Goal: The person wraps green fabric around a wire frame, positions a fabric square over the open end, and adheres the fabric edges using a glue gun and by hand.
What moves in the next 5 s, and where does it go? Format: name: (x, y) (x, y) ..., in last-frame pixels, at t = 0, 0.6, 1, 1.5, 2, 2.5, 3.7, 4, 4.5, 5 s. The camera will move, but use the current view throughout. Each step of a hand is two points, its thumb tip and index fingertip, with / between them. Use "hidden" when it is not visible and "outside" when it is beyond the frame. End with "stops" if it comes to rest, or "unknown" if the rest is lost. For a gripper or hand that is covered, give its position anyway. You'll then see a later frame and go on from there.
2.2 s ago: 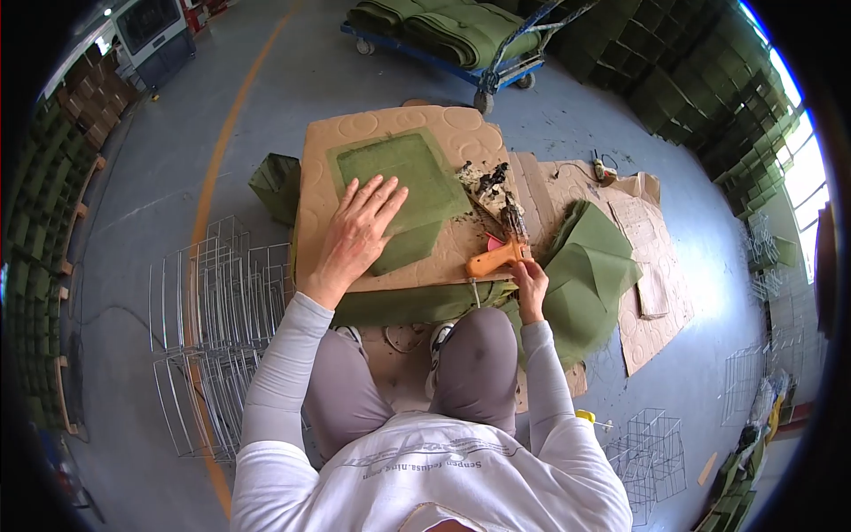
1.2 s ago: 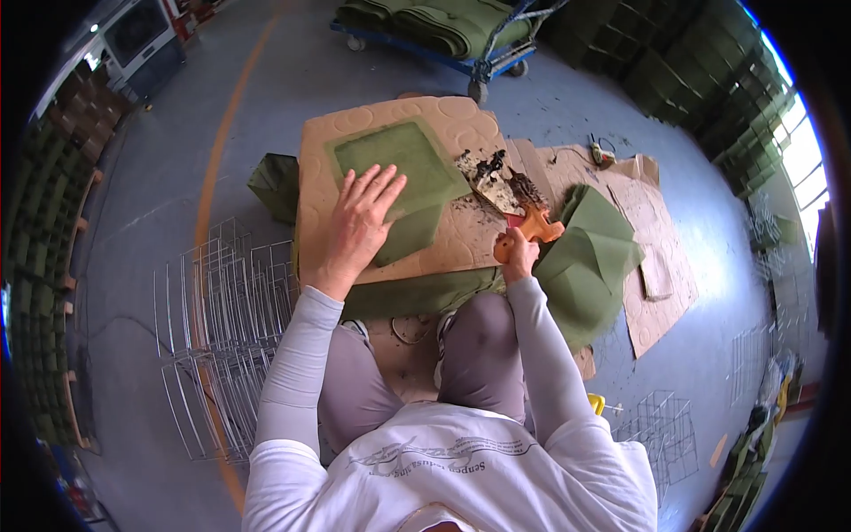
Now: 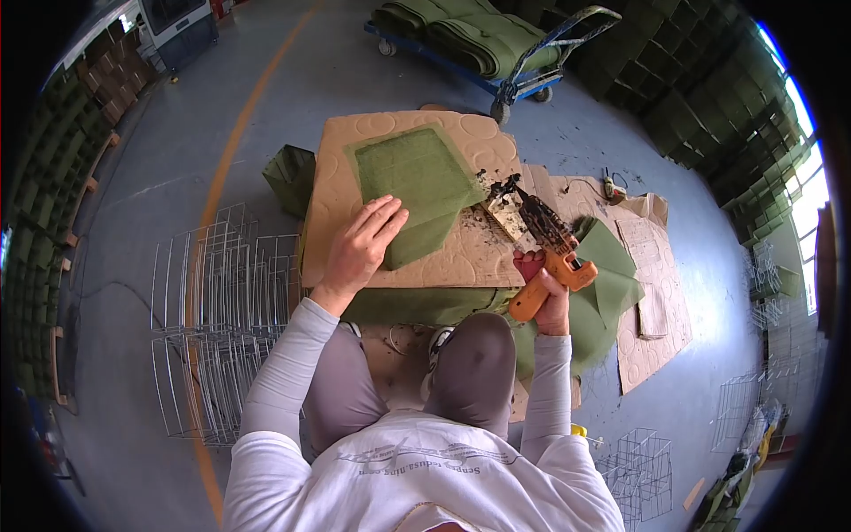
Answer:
orange glue gun: (555, 254) (529, 272) (511, 276) (510, 281) (484, 272) (465, 270) (466, 269) (473, 269) (479, 265) (485, 264)
left hand: (385, 232)/(402, 211) (408, 223)/(408, 210) (407, 243)/(402, 192) (399, 232)/(402, 217) (390, 207)/(390, 197) unknown
right hand: (539, 274)/(539, 256) (517, 302)/(510, 280) (496, 308)/(491, 288) (498, 314)/(492, 291) (469, 305)/(466, 282) (452, 299)/(451, 287) (449, 301)/(452, 291) (455, 300)/(459, 292) (460, 295)/(464, 288) (464, 293)/(469, 285)

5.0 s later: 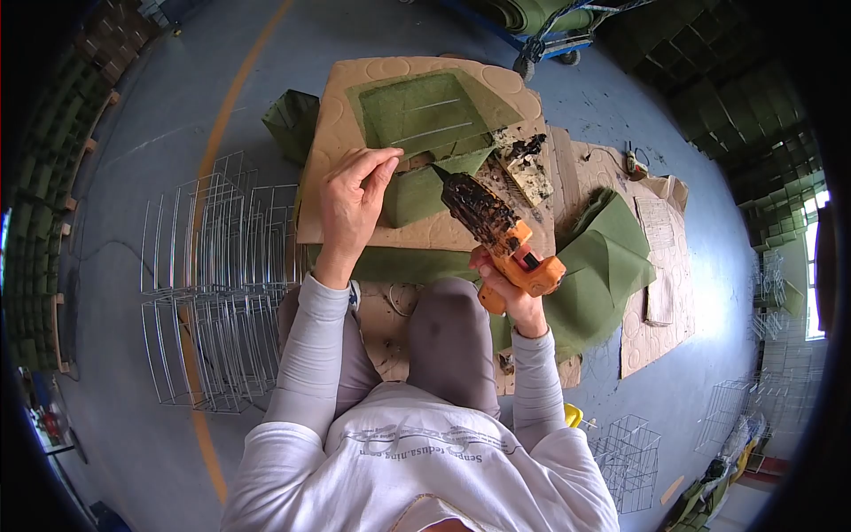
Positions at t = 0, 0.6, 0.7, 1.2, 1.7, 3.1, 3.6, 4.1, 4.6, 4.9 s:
orange glue gun: (504, 237) (492, 241) (494, 239) (487, 241) (491, 240) (510, 236) (509, 236) (517, 234) (525, 232) (531, 231)
right hand: (477, 268)/(483, 259) (468, 273)/(472, 265) (470, 272)/(476, 263) (466, 273)/(472, 265) (466, 271)/(471, 264) (484, 265)/(489, 257) (481, 266)/(485, 258) (487, 262)/(492, 256) (496, 258)/(500, 253) (502, 255)/(506, 246)

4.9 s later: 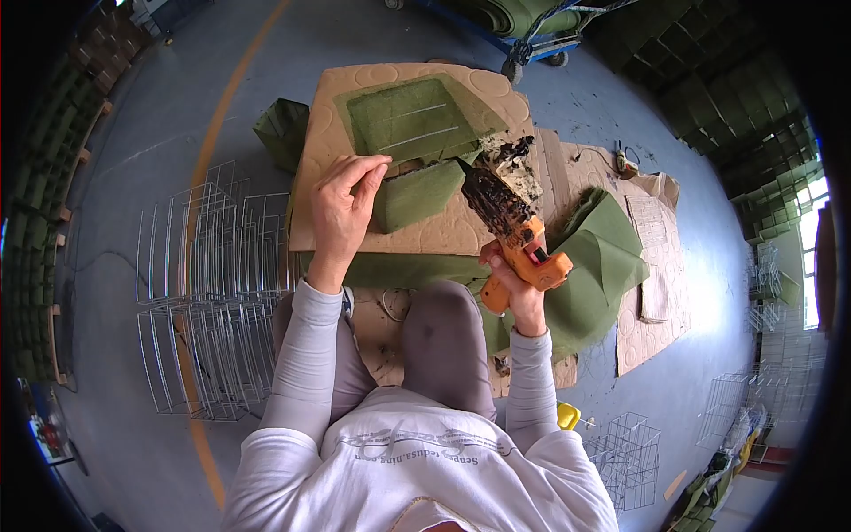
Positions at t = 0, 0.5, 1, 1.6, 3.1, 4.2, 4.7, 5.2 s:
orange glue gun: (519, 231) (526, 229) (535, 223) (524, 230) (506, 236) (534, 224) stops
right hand: (490, 257)/(495, 248) (499, 254)/(502, 243) (508, 247)/(509, 239) (495, 255)/(501, 248) (479, 264)/(483, 259) (504, 249)/(506, 239) stops

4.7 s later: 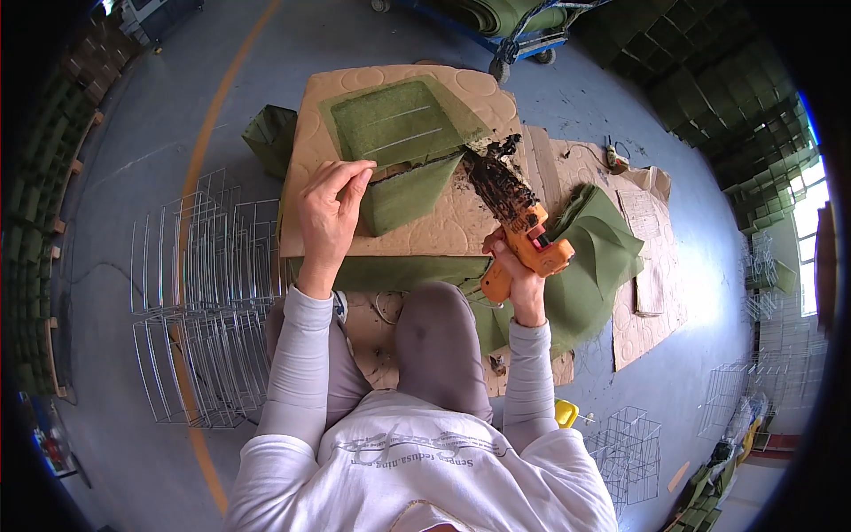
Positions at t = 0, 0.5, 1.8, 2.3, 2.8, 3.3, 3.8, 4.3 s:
orange glue gun: (524, 219) (524, 225) (456, 249) (546, 225) (523, 209) (524, 214) (511, 215) (511, 215)
green fabric square: hidden hidden (396, 117) (401, 125) (406, 127) (410, 128) (406, 129) (399, 132)
right hand: (496, 244)/(497, 234) (494, 249)/(497, 240) (440, 284)/(442, 260) (539, 223)/(528, 217) (526, 198)/(515, 198) (512, 215)/(497, 222) (505, 142)/(485, 154) (476, 148)/(472, 155)

